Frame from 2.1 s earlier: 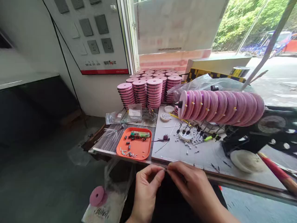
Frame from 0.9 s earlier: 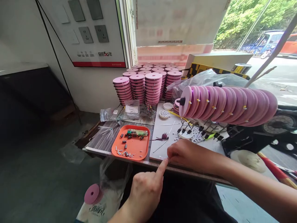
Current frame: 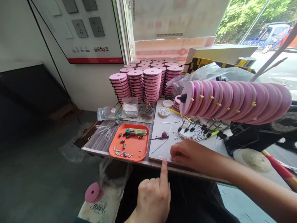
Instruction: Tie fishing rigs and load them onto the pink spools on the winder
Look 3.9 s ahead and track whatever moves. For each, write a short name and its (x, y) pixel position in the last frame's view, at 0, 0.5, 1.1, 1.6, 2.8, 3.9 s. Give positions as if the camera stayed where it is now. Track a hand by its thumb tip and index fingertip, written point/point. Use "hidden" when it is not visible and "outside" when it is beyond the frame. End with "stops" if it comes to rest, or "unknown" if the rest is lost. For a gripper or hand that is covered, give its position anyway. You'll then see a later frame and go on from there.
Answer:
thin fishing line rig with small fittings: (169, 159) (178, 159) (183, 159) (183, 159) (181, 169) (184, 172)
left hand: (162, 182)/(163, 160) (156, 181)/(164, 159) (154, 177)/(164, 157) (154, 177)/(165, 157) (180, 168)/(177, 169) (186, 174)/(177, 158)
right hand: (176, 158)/(177, 164) (199, 159)/(199, 165) (211, 161)/(213, 169) (216, 161)/(213, 167) (181, 170)/(182, 178) (186, 175)/(191, 186)

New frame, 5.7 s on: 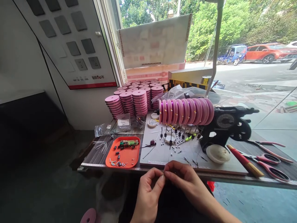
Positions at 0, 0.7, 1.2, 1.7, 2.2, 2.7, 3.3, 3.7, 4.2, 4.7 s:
thin fishing line rig with small fittings: (164, 173) (163, 172) (165, 173) (165, 174) (167, 177) (175, 177) (182, 174) (185, 167) (183, 165) (191, 177)
left hand: (166, 175)/(167, 181) (164, 172)/(166, 180) (167, 174)/(169, 180) (167, 175)/(168, 180) (168, 178)/(167, 178) (175, 177)/(173, 176) (182, 172)/(182, 173) (188, 168)/(190, 173) (182, 166)/(180, 165) (191, 175)/(191, 181)
right hand: (163, 174)/(166, 177) (167, 168)/(163, 172) (165, 169)/(165, 172) (165, 171)/(165, 176) (186, 172)/(183, 167) (192, 181)/(191, 184) (193, 189)/(187, 181) (187, 164)/(179, 158) (194, 168)/(194, 161) (203, 183)/(196, 185)

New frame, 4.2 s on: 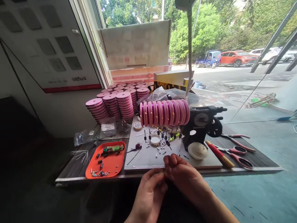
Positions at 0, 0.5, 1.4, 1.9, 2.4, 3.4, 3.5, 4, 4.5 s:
thin fishing line rig with small fittings: (165, 170) (173, 181) (174, 178) (180, 180) (166, 169) (177, 177) (178, 177) (180, 182) (176, 180)
left hand: (164, 171)/(162, 170) (173, 179)/(173, 185) (173, 180)/(174, 183) (179, 181)/(175, 178) (167, 176)/(172, 179) (179, 178)/(179, 181) (178, 178)/(179, 181) (179, 180)/(176, 179) (174, 178)/(177, 183)
right hand: (174, 172)/(174, 164) (183, 187)/(177, 189) (175, 165)/(170, 164) (185, 186)/(181, 190) (166, 166)/(167, 173) (178, 173)/(174, 180) (178, 174)/(175, 180) (189, 196)/(181, 193) (183, 203)/(184, 215)

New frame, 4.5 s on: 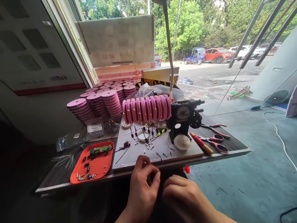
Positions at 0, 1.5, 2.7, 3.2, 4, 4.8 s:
thin fishing line rig with small fittings: (161, 173) (149, 165) (140, 170) (147, 166) (144, 164) (133, 163)
left hand: (159, 172)/(161, 177) (149, 168)/(147, 170) (146, 168)/(149, 169) (148, 169)/(147, 171) (146, 167)/(147, 169) (144, 169)/(149, 171)
right hand: (166, 195)/(167, 205) (150, 169)/(149, 172) (139, 176)/(141, 184) (148, 173)/(149, 177) (141, 164)/(142, 168) (125, 159)/(127, 160)

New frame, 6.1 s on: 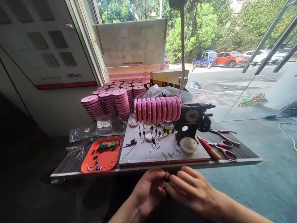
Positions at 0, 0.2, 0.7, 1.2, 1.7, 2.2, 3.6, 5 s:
thin fishing line rig with small fittings: (167, 177) (169, 176) (171, 176) (169, 173) (170, 174) (169, 173) (167, 175) (172, 170)
left hand: (165, 174)/(163, 172) (167, 176)/(165, 173) (171, 174)/(170, 180) (168, 173)/(169, 177) (170, 174)/(170, 177) (169, 173)/(169, 176) (171, 179)/(171, 177) (172, 167)/(170, 174)
right hand: (177, 188)/(169, 188) (175, 187)/(168, 188) (177, 188)/(177, 197) (175, 168)/(174, 169) (175, 169)/(175, 167) (173, 172)/(173, 171) (167, 171)/(168, 178) (182, 151)/(180, 160)

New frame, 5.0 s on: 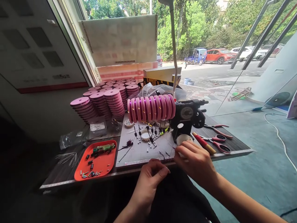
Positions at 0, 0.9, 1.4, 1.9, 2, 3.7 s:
thin fishing line rig with small fittings: (170, 170) (133, 157) (146, 167) (148, 166) (148, 167) (122, 202)
left hand: (169, 167)/(167, 174) (132, 155)/(131, 159) (135, 164)/(138, 164) (138, 166)/(140, 166) (138, 167)/(140, 167) (128, 216)/outside
right hand: (178, 150)/(177, 159) (122, 171)/(121, 172) (159, 159)/(157, 164) (159, 157)/(158, 163) (159, 159)/(158, 165) (189, 189)/(188, 185)

